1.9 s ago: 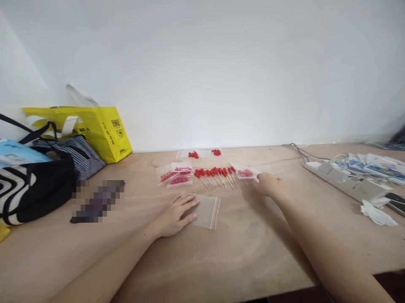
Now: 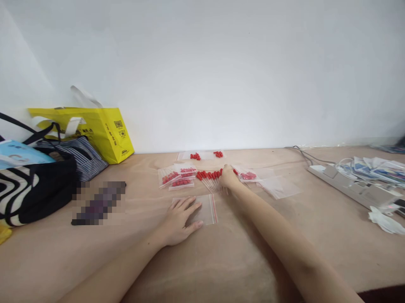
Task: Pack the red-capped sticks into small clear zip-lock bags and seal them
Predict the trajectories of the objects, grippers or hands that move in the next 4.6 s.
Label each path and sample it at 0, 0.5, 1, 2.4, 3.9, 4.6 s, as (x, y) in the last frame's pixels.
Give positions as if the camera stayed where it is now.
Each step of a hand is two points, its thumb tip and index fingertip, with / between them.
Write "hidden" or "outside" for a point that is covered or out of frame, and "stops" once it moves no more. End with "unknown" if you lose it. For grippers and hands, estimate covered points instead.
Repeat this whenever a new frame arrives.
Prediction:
red-capped stick: (233, 176) (234, 191) (236, 191) (208, 211) (211, 210) (211, 210)
right hand: (223, 179)/(223, 169) (231, 187)/(237, 180) (234, 187)/(241, 182) (214, 208)/(213, 207) (236, 175)/(233, 175) (233, 177)/(232, 179)

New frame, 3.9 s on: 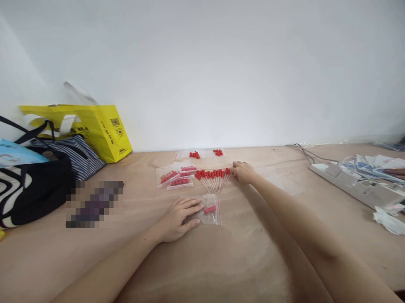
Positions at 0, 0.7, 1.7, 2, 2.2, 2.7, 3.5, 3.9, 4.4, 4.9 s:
red-capped stick: (232, 176) (230, 178) (225, 204) (223, 206) (215, 208) (212, 209) stops
red-capped stick: hidden hidden (227, 178) (227, 178) (227, 178) (227, 178) (227, 178) (227, 178) (226, 178) (237, 194)
left hand: (199, 221)/(205, 207) (194, 218)/(203, 206) (197, 219)/(203, 206) (200, 220)/(207, 207) (202, 221)/(209, 208) (203, 221)/(210, 208) (199, 219)/(206, 207) (199, 222)/(209, 210) stops
right hand: (236, 174)/(233, 174) (233, 176)/(232, 178) (229, 208)/(220, 205) (221, 211)/(222, 200) (221, 213)/(217, 196) (219, 211)/(213, 192) (223, 215)/(218, 210) (234, 176)/(231, 177) (230, 176)/(229, 178) (246, 189)/(243, 191)

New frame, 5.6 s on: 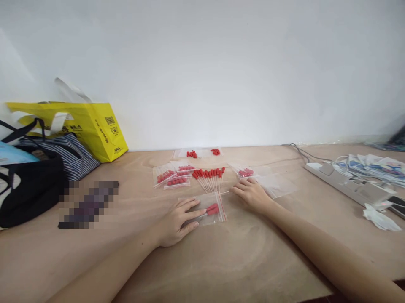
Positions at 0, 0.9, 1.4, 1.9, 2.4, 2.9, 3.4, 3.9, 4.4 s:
red-capped stick: (231, 190) (208, 206) hidden hidden hidden hidden hidden hidden hidden
red-capped stick: (221, 177) (221, 177) (223, 175) (228, 183) (235, 194) (219, 207) (210, 213) stops
red-capped stick: hidden hidden hidden hidden (221, 179) (221, 179) (221, 179) (222, 177) (229, 175)
left hand: (196, 223)/(207, 212) (196, 223)/(208, 213) (193, 230)/(206, 218) (194, 232)/(207, 218) (194, 229)/(208, 218) (194, 229)/(208, 217) (195, 229)/(208, 220) stops
right hand: (237, 193)/(232, 194) (213, 201)/(218, 198) (227, 170)/(226, 171) unknown

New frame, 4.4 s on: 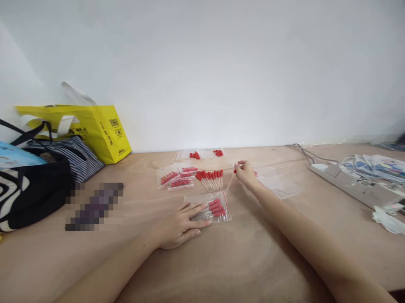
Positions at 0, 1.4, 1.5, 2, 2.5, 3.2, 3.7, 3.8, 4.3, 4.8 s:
clear zip-lock bag: (209, 210) (208, 209) (208, 209) (207, 208) (208, 211) (204, 204) (208, 195) (208, 196) (209, 200) (205, 196)
red-capped stick: (232, 177) (235, 190) (228, 191) (213, 200) (210, 205) hidden hidden hidden hidden hidden
left hand: (199, 232)/(213, 224) (198, 231)/(212, 222) (198, 231)/(212, 223) (197, 231)/(212, 224) (198, 232)/(212, 228) (201, 216)/(203, 205) (205, 212)/(209, 196) (206, 213)/(206, 199) (203, 213)/(202, 219) (204, 213)/(198, 215)
right hand: (235, 166)/(235, 166) (241, 181)/(245, 184) (235, 183)/(240, 186) (217, 199)/(218, 197) (217, 205)/(214, 202) (215, 209)/(219, 209) (228, 207)/(223, 205) (226, 207)/(222, 201) (224, 211)/(220, 211) (227, 210)/(216, 206)

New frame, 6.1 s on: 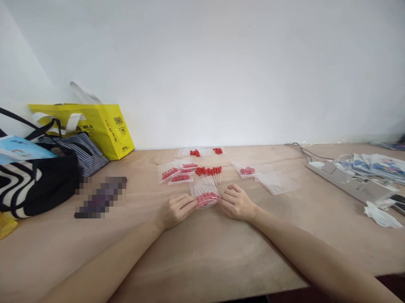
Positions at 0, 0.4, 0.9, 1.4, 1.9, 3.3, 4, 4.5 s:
left hand: (195, 205)/(200, 205) (195, 203)/(197, 206) (200, 204)/(199, 205) (198, 203)/(198, 206) (197, 207)/(198, 207) (195, 204)/(197, 204) (208, 202)/(210, 204) (202, 200)/(202, 203)
right hand: (220, 203)/(218, 208) (218, 200)/(220, 205) (217, 200)/(210, 196) (216, 196)/(215, 197) (218, 201)/(215, 198) (218, 197)/(221, 202) (214, 201)/(212, 203) (215, 200)/(213, 203)

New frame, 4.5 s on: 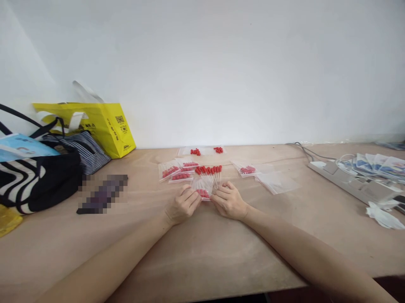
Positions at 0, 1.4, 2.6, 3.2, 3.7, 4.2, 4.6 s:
clear zip-lock bag: (202, 189) (195, 191) (233, 167) (238, 168) stops
clear zip-lock bag: (278, 181) (278, 181) (278, 181) (275, 182) (274, 183) (278, 187) (270, 204)
left hand: (201, 198)/(202, 202) (188, 200)/(193, 202) (183, 197)/(185, 201) (186, 198)/(185, 203) (193, 196)/(192, 202) (193, 195)/(192, 202) (193, 195)/(195, 197)
right hand: (214, 199)/(212, 202) (202, 198)/(203, 202) (246, 172)/(246, 173) (267, 172)/(271, 172) (267, 177)/(275, 178) (274, 181)/(284, 179) (255, 197)/(255, 198)

